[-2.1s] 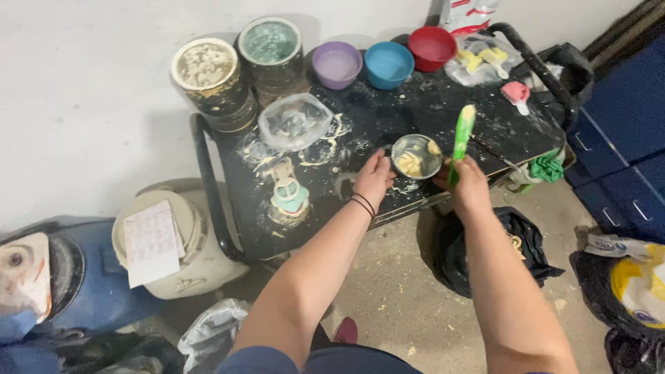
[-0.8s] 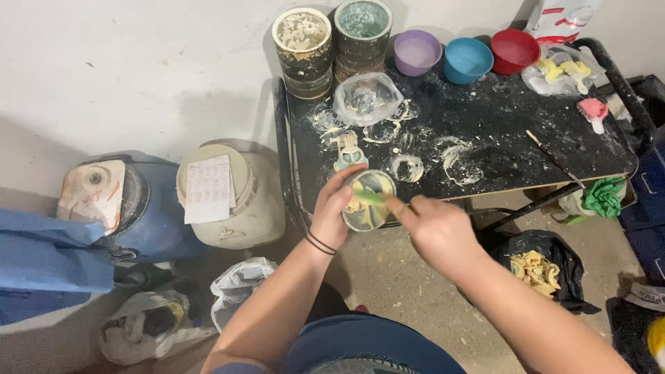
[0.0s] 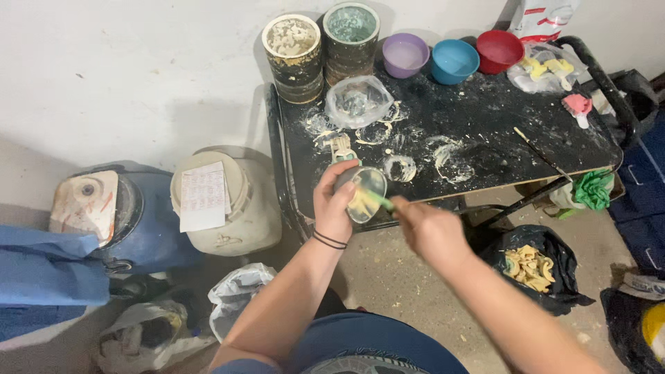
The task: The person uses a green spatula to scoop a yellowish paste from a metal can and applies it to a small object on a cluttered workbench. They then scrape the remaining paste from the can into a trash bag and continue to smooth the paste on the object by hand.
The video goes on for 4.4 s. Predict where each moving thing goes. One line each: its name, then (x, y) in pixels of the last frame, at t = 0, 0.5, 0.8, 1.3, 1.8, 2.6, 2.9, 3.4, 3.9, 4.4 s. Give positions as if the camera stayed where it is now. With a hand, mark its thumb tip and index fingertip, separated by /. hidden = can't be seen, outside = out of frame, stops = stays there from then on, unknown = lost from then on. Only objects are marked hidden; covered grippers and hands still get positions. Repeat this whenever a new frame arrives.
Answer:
small gray mixing bowl: (363, 194) (347, 188) (347, 192) (349, 195) (341, 185) (332, 228) stops
green spatula: (380, 201) (381, 199) (376, 196) (373, 188) (354, 215) (360, 154) stops
left hand: (356, 185)/(357, 164) (321, 173)/(330, 162) (324, 171)/(334, 166) (352, 186)/(347, 165) (325, 177)/(325, 160) (307, 212)/(319, 204) (311, 209)/(323, 203) (309, 203)/(320, 195) stops
right hand: (400, 216)/(393, 206) (393, 218)/(387, 204) (405, 204)/(389, 197) (400, 201)/(389, 191) (374, 227)/(365, 218) (382, 156)/(376, 149) (377, 151)/(370, 150) stops

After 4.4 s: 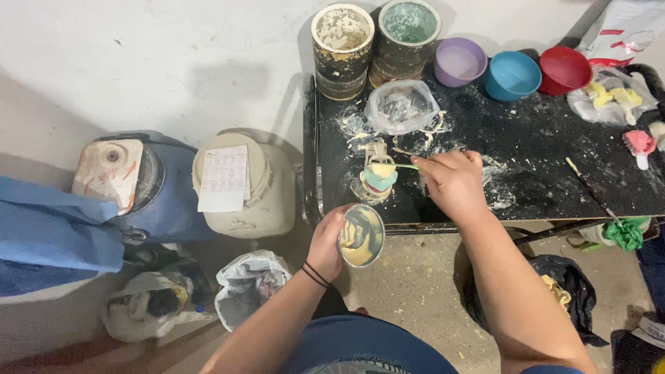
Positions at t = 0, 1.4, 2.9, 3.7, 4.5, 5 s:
small gray mixing bowl: (361, 236) (343, 204) (343, 201) (351, 199) (378, 204) (373, 194)
green spatula: (402, 166) (403, 171) (415, 173) (399, 202) (401, 202) (393, 219)
left hand: (343, 212)/(355, 205) (374, 190)/(373, 160) (375, 186)/(374, 160) (368, 174)/(375, 153) (374, 204)/(384, 171) (350, 177)/(363, 166)
right hand: (422, 169)/(414, 162) (420, 175)/(416, 169) (436, 184)/(429, 179) (418, 216)/(409, 206) (422, 219)/(414, 206) (410, 237)/(400, 242)

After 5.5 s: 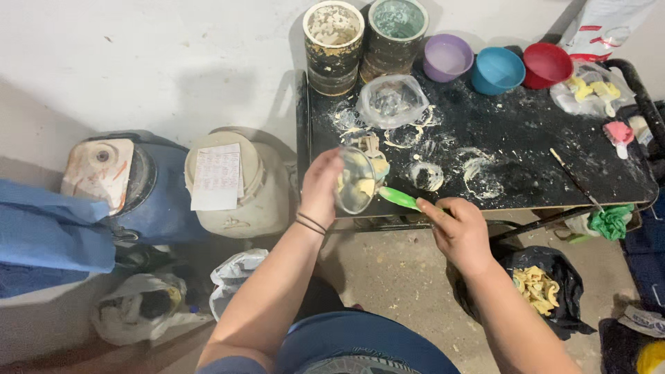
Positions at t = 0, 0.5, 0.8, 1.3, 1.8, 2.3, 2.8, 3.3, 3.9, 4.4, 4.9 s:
small gray mixing bowl: (353, 181) (351, 184) (331, 182) (335, 189) (331, 190) (330, 188) (327, 187) (317, 197) (317, 210) stops
green spatula: (402, 199) (354, 219) (396, 160) (385, 166) (392, 163) (386, 163) (381, 165) (390, 167) (383, 165) (373, 150) (397, 159)
left hand: (345, 159)/(346, 150) (340, 183)/(345, 153) (333, 166)/(339, 149) (352, 178)/(351, 155) (349, 180)/(349, 155) (347, 180)/(344, 153) (347, 179)/(343, 152) (335, 194)/(331, 174) (330, 208)/(335, 194) stops
right hand: (436, 217)/(421, 204) (370, 233)/(361, 229) (407, 179)/(409, 167) (399, 174)/(397, 165) (404, 172)/(401, 165) (399, 169)/(396, 161) (394, 172)/(390, 162) (416, 167)/(409, 164) (402, 167)/(396, 159) (388, 146)/(387, 142) (416, 161)/(416, 161)

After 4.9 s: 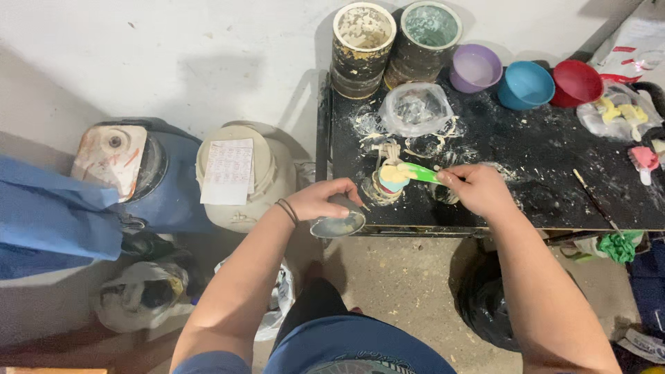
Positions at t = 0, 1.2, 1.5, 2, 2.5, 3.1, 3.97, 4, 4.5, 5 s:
green spatula: (421, 173) (415, 172) (422, 174) (419, 184) (429, 182) (435, 183) (437, 179) (441, 179) (428, 186) (424, 190)
right hand: (441, 177)/(441, 177) (434, 181)/(430, 174) (445, 182)/(442, 175) (435, 193)/(432, 187) (456, 194)/(452, 188) (460, 195)/(457, 189) (452, 188)/(450, 180) (452, 188)/(451, 180) (434, 197)/(435, 189) (428, 210)/(433, 196)

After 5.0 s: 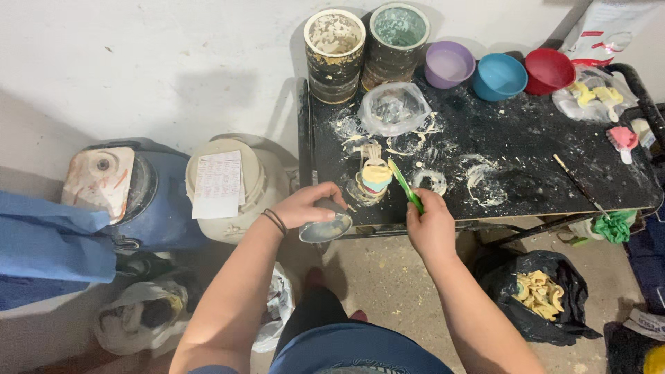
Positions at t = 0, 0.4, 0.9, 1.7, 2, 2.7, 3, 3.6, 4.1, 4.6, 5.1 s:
small gray mixing bowl: (326, 224) (331, 224) (406, 240) (508, 227) (528, 210) (549, 209) (558, 203) (578, 199) (563, 200) (640, 236) outside
green spatula: (406, 188) (407, 180) (407, 220) (520, 227) (518, 210) (557, 208) (545, 212) (576, 218) (592, 224) outside outside
left hand: (338, 216)/(340, 204) (338, 212)/(341, 200) (417, 199)/(420, 209) (509, 210)/(509, 198) (516, 171)/(540, 173) (565, 192)/(568, 182) (570, 187)/(572, 178) (593, 194)/(597, 178) (559, 166)/(569, 170) (653, 205)/(642, 204) outside
right hand: (411, 207)/(415, 193) (415, 199)/(414, 190) (433, 221)/(422, 211) (553, 269)/(544, 244) (536, 259)/(533, 232) (578, 255)/(574, 231) (560, 253)/(557, 236) (578, 250)/(592, 234) (582, 252)/(603, 233) outside outside

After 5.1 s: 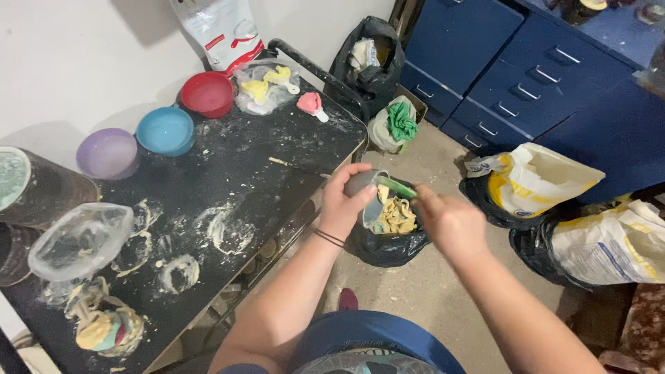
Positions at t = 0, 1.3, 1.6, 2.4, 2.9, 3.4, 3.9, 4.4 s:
small gray mixing bowl: (369, 196) (368, 192) (386, 206) (387, 199) (386, 202) (390, 201) (380, 183) (380, 171)
green spatula: (398, 187) (387, 199) (400, 183) (380, 217) (381, 217) (405, 181) (408, 199) (384, 195)
left hand: (379, 187)/(371, 167) (354, 175)/(362, 168) (400, 191)/(394, 180) (387, 167)/(391, 167) (392, 176)/(394, 170) (373, 152)/(393, 173) (382, 157)/(377, 156) (383, 157)/(380, 144)
right hand: (421, 204)/(420, 191) (430, 207)/(417, 196) (429, 182)/(413, 174) (412, 243)/(401, 233) (419, 242)/(402, 227) (421, 201)/(417, 189) (426, 213)/(420, 202) (399, 220)/(397, 207)

